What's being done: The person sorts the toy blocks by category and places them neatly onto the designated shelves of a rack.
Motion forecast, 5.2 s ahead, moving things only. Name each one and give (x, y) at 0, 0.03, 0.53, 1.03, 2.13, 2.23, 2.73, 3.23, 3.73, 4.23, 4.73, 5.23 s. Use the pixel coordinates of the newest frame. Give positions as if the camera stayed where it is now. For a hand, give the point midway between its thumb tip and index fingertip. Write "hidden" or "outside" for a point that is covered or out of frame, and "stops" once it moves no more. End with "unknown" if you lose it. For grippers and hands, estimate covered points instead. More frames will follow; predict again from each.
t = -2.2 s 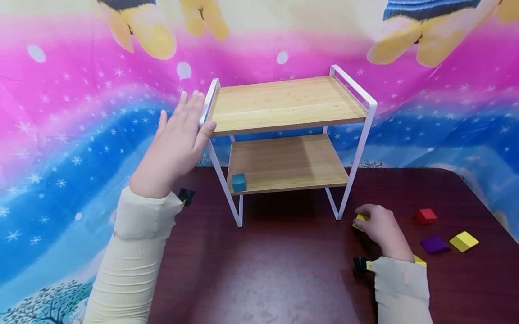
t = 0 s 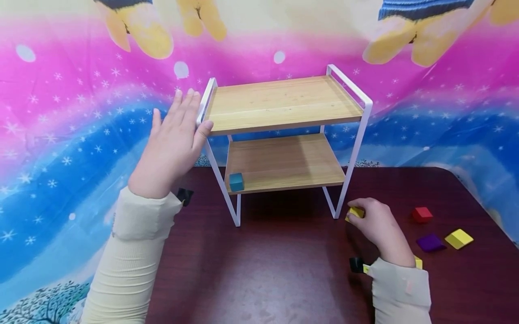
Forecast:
yellow cube block: (355, 214) (355, 213) (352, 213) (347, 214) (328, 212) (327, 212) (326, 210) (323, 206) (315, 198) (309, 194) (306, 191) (302, 189)
right hand: (353, 213) (352, 213) (348, 213) (342, 215) (325, 211) (324, 211) (323, 210) (319, 205) (312, 197) (306, 192) (302, 188) (298, 186)

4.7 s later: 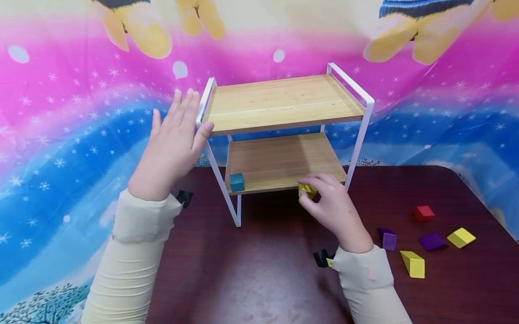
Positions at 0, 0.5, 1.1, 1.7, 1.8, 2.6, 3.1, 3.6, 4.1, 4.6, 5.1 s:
yellow cube block: (307, 191) (303, 189) (294, 186) (285, 182) (283, 181) (268, 176) (266, 176) (263, 178) stops
right hand: (303, 188) (299, 186) (290, 184) (280, 179) (278, 178) (265, 173) (263, 174) (259, 176) (257, 178) stops

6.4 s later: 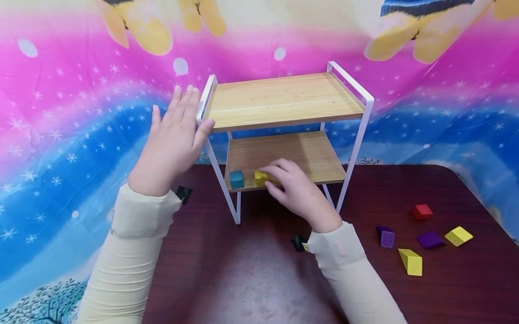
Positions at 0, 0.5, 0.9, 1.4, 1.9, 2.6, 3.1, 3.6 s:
right hand: (265, 179) (280, 188) (295, 189) (309, 189) (323, 196) (347, 199) (360, 196) (375, 192)

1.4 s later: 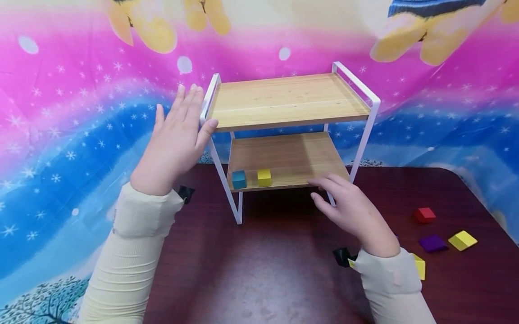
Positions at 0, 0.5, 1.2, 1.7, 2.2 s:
right hand: (313, 190) (327, 198) (351, 201) (364, 199) (380, 194)

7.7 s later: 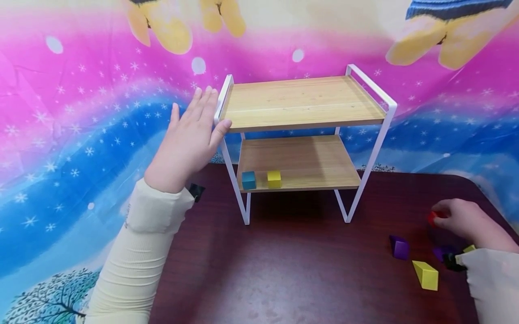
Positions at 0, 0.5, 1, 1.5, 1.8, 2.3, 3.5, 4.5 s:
red cube block: hidden hidden (426, 217) (425, 214) (424, 212) (424, 210) (413, 206) (404, 204)

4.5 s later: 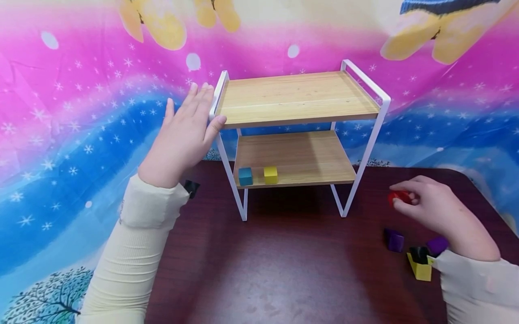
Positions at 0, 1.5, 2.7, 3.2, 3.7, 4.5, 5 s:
red cube block: (399, 199) (377, 198) (359, 191) (354, 188) (346, 185) (332, 181) (322, 180)
right hand: (396, 198) (374, 197) (357, 191) (351, 188) (343, 185) (329, 181) (318, 179)

